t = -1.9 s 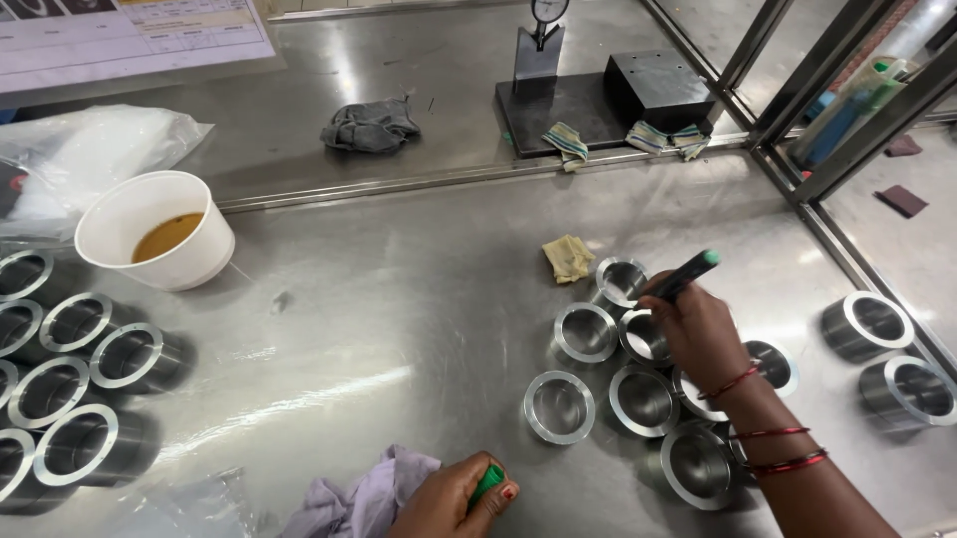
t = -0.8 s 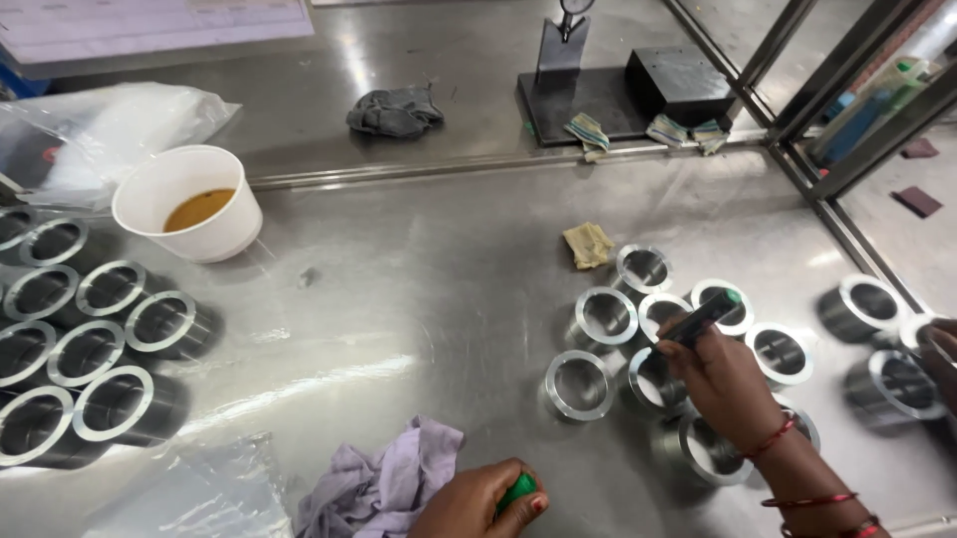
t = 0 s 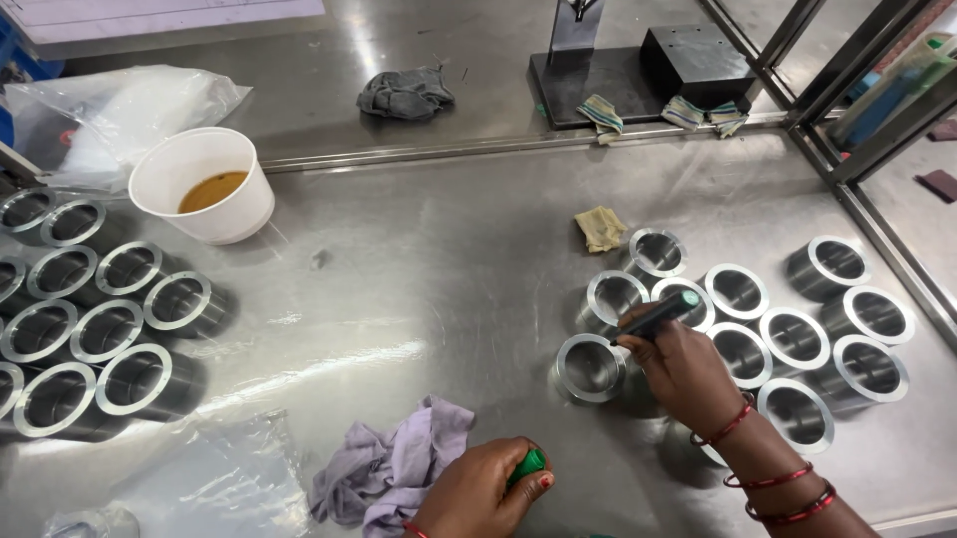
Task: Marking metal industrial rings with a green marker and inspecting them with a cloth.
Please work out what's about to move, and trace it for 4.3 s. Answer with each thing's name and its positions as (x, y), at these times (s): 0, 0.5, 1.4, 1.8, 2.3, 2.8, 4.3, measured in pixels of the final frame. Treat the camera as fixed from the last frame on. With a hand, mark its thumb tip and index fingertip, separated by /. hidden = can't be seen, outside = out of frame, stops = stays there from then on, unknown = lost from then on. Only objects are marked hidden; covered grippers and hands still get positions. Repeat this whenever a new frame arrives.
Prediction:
green marker pen: (656, 317) (674, 315) (776, 232) (785, 290) (851, 287) (855, 292) (956, 354)
green marker cap: (528, 465) (538, 466) (522, 465) (547, 466) (541, 463) (543, 464) (556, 477)
left hand: (551, 481)/(535, 482) (559, 481)/(543, 480) (545, 476)/(531, 481) (567, 481)/(550, 484) (563, 477)/(550, 478) (566, 476)/(553, 481) (579, 491)/(565, 496)
right hand: (622, 344)/(627, 329) (635, 339)/(634, 328) (728, 256)/(734, 250) (742, 317)/(745, 304) (801, 308)/(804, 300) (803, 314)/(810, 311) (873, 360)/(879, 357)

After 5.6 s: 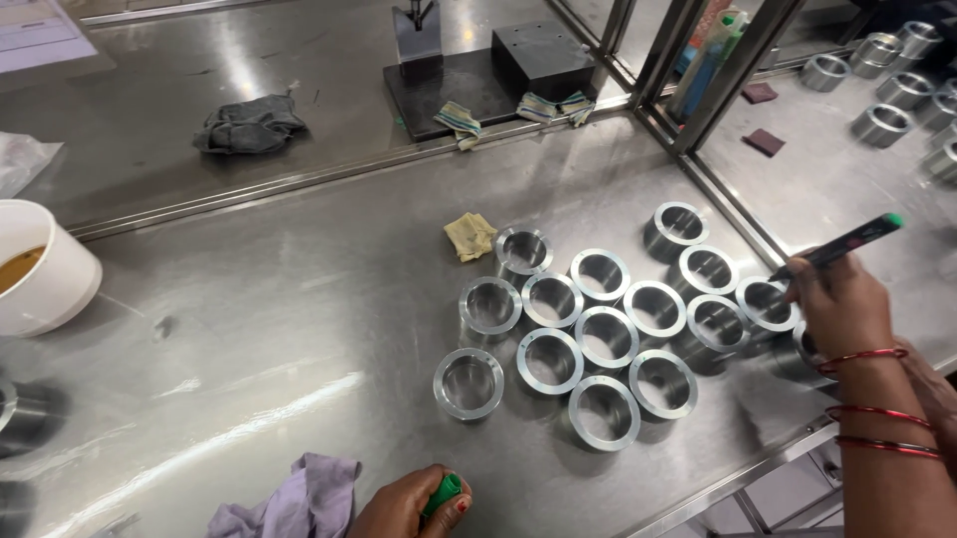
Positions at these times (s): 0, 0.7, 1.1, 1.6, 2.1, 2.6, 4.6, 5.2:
green marker pen: (839, 247) (895, 275) (883, 298) (738, 206) (736, 208) (713, 201) hidden hidden
green marker cap: (443, 492) (435, 496) (436, 492) (424, 489) (410, 459) (446, 431) hidden hidden
small yellow cloth: (470, 235) (470, 235) (470, 235) (470, 235) (470, 235) (470, 235) (4, 217) outside
left hand: (467, 499)/(462, 498) (464, 499)/(458, 496) (463, 495)/(457, 492) (438, 494)/(438, 482) (424, 465)/(425, 455) (454, 441)/(445, 436) outside outside
right hand: (793, 261)/(801, 265) (839, 286)/(839, 291) (839, 310)/(842, 307) (706, 229)/(717, 225) (707, 230)/(715, 226) (680, 228)/(668, 232) (49, 221)/(46, 197) outside

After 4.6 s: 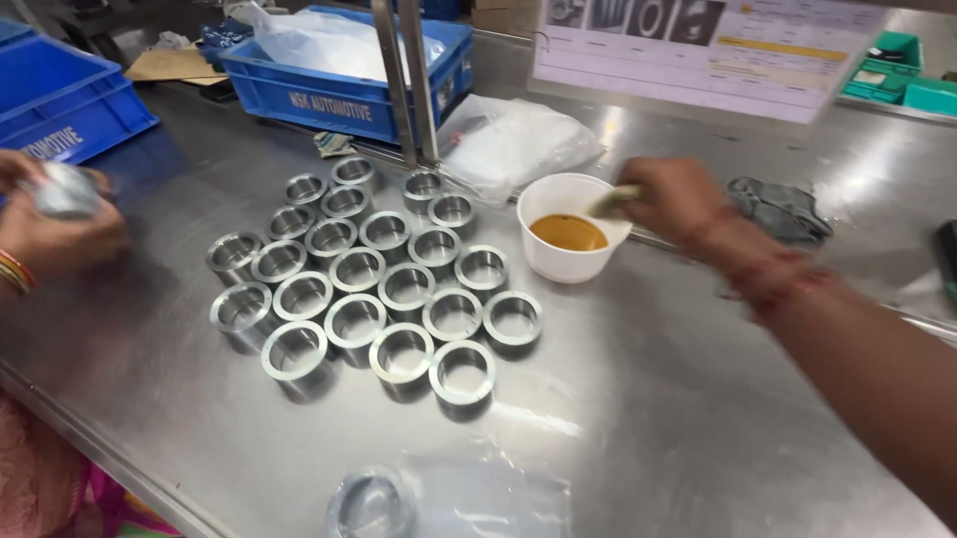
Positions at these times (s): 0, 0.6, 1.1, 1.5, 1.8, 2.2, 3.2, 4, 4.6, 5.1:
small yellow cloth: (613, 202) (570, 166) outside outside outside outside outside outside outside outside
metal ring: outside outside outside outside outside outside (628, 409) stops
metal ring: outside outside outside outside outside outside outside (711, 372) stops
metal ring: outside outside outside outside outside outside outside outside outside (768, 417)
left hand: (52, 214)/(112, 205) (90, 511)/(136, 449) unknown
right hand: (617, 213)/(624, 196) (572, 183)/(576, 163) outside outside outside outside outside outside outside outside

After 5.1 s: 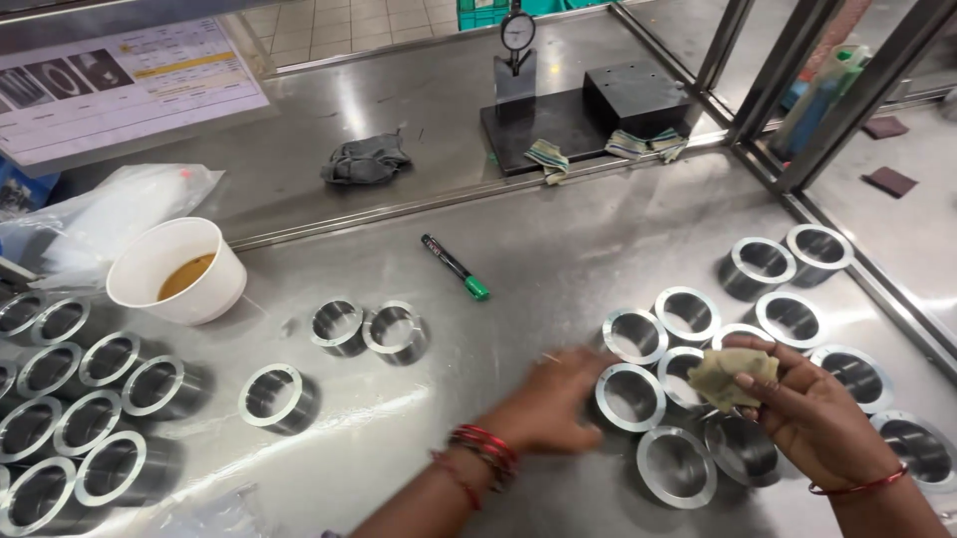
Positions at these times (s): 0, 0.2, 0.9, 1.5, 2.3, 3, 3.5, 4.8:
small yellow cloth: (730, 375) (727, 396) (564, 406) (705, 368) (630, 407) (786, 374) (635, 401) (677, 471)
metal ring: (630, 396) (627, 411) (522, 409) (378, 393) stops
metal ring: (634, 336) (634, 336) (634, 336) (634, 336) (597, 408) (450, 313) stops
metal ring: (686, 314) (686, 314) (686, 314) (686, 314) (686, 314) (703, 324) (608, 388) (463, 365)
metal ring: (676, 466) (676, 466) (676, 466) (676, 466) (676, 466) (676, 466) hidden (644, 448)
left hand: (584, 425)/(601, 350) (623, 455)/(632, 368) (540, 425)/(519, 380) (548, 388)/(546, 323) (603, 446)/(577, 370) (683, 345)/(714, 290) (618, 396)/(590, 391) (665, 414)/(639, 423)
right hand: (752, 371)/(729, 342) (752, 384)/(736, 369) (572, 400)/(554, 347) (711, 374)/(703, 342) (632, 400)/(607, 351) (798, 384)/(784, 367) (645, 408)/(646, 351) (701, 481)/(691, 419)

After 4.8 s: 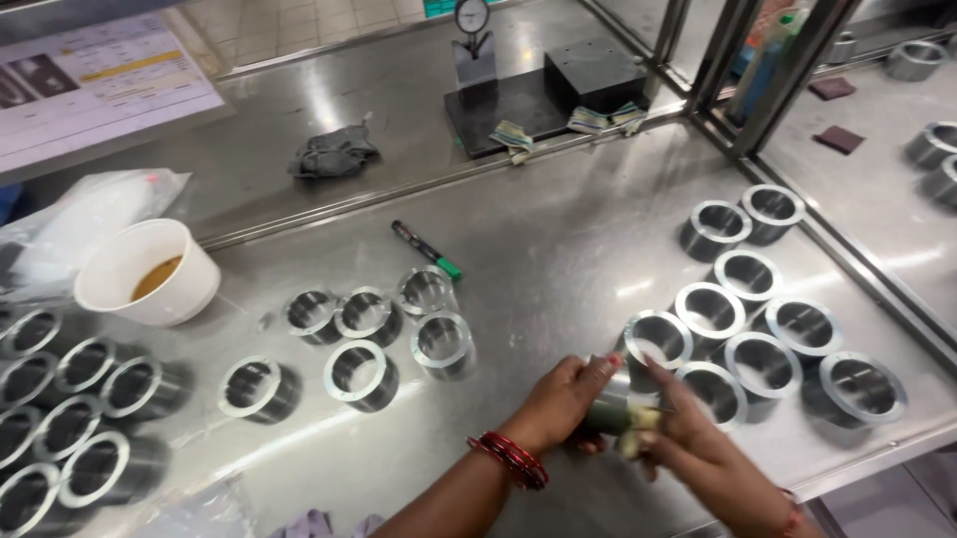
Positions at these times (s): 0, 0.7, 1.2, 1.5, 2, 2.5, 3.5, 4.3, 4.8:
small yellow cloth: (639, 427) (659, 401) (719, 392) (611, 420) (558, 417) (511, 330) (389, 340) (774, 244) (645, 238)
metal ring: (441, 342) (441, 342) (441, 342) (441, 342) (441, 342) (427, 348) (296, 359) stops
metal ring: (609, 409) (570, 366) (481, 298) (481, 298) (481, 298) (475, 300) (341, 309) stops
metal ring: (656, 341) (656, 341) (635, 370) (589, 383) (523, 415) (350, 427) (263, 424) stops
metal ring: (709, 395) (709, 395) (709, 395) (709, 395) (709, 395) (709, 395) (709, 395) (709, 395) (583, 418)
metal ring: (709, 311) (709, 311) (709, 311) (709, 311) (709, 311) (709, 311) (709, 311) (709, 311) (617, 320)
metal ring: (763, 363) (763, 363) (763, 363) (763, 363) (763, 363) (763, 363) (763, 363) (763, 363) (635, 379)
metal ring: (746, 275) (746, 275) (746, 275) (746, 275) (746, 275) (746, 275) (746, 275) (746, 275) (660, 276)
metal ring: (718, 226) (718, 226) (718, 226) (718, 226) (718, 226) (718, 226) (718, 226) (718, 226) (600, 266)
metal ring: (803, 324) (803, 324) (803, 324) (803, 324) (803, 324) (803, 324) (803, 324) (803, 324) (682, 331)
metal ring: (860, 387) (860, 387) (860, 387) (860, 387) (860, 387) (860, 387) (860, 387) (815, 404) (706, 401)
metal ring: (770, 209) (770, 209) (770, 209) (770, 209) (770, 209) (770, 209) (770, 209) (748, 219) (623, 223)
left hand: (620, 373)/(602, 386) (597, 404)/(569, 340) (645, 406)/(630, 338) (606, 391)/(577, 373) (548, 453)/(514, 373) (440, 450)/(418, 391) (374, 395)/(354, 361) (742, 500)/(766, 482) (662, 483)/(700, 460)
right hand: (660, 434)/(651, 379) (675, 405)/(656, 344) (736, 380)/(732, 366) (617, 422)/(609, 357) (563, 429)/(534, 361) (482, 353)/(481, 272) (364, 343)/(369, 273) (790, 243)/(786, 234) (652, 239)/(650, 231)

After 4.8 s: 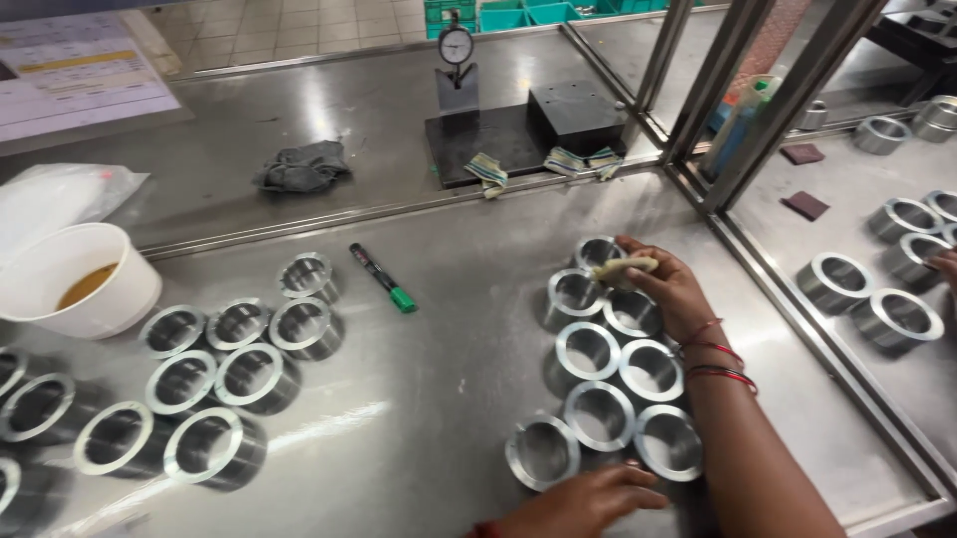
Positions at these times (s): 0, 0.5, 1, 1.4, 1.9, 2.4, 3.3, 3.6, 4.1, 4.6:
small yellow cloth: (622, 271) (566, 323) (451, 435) (447, 414) (583, 372) (480, 401) (573, 363) (560, 351) (502, 390) (631, 363)
metal ring: (543, 453) (464, 446) (413, 462) (422, 436) (339, 352) stops
metal ring: (588, 351) (478, 340) (478, 340) (478, 340) (490, 332) (446, 409) (296, 417) stops
metal ring: (600, 415) (516, 405) stops
metal ring: (632, 311) (543, 304) stops
metal ring: (576, 294) (495, 282) (495, 282) (495, 282) (495, 282) (495, 282) (505, 285) (479, 354) (458, 409) (384, 304)
metal ring: (650, 369) (570, 355) stops
metal ring: (670, 442) (594, 438) stops
metal ring: (601, 254) (513, 249) stops
left hand: (619, 526)/(658, 505) (490, 484)/(452, 395) (413, 491)/(379, 407) (414, 455)/(398, 387) (483, 379)/(490, 311) (446, 423)/(429, 402) (518, 326)/(491, 263) (493, 343)/(459, 336) (465, 447)/(431, 361) (456, 299)/(456, 255)
right hand: (629, 272)/(627, 264) (578, 311)/(576, 297) (453, 455)/(450, 375) (453, 426)/(449, 369) (591, 385)/(584, 361) (477, 429)/(468, 357) (582, 368)/(572, 340) (572, 377)/(577, 326) (503, 395)/(504, 381) (652, 370)/(650, 320)

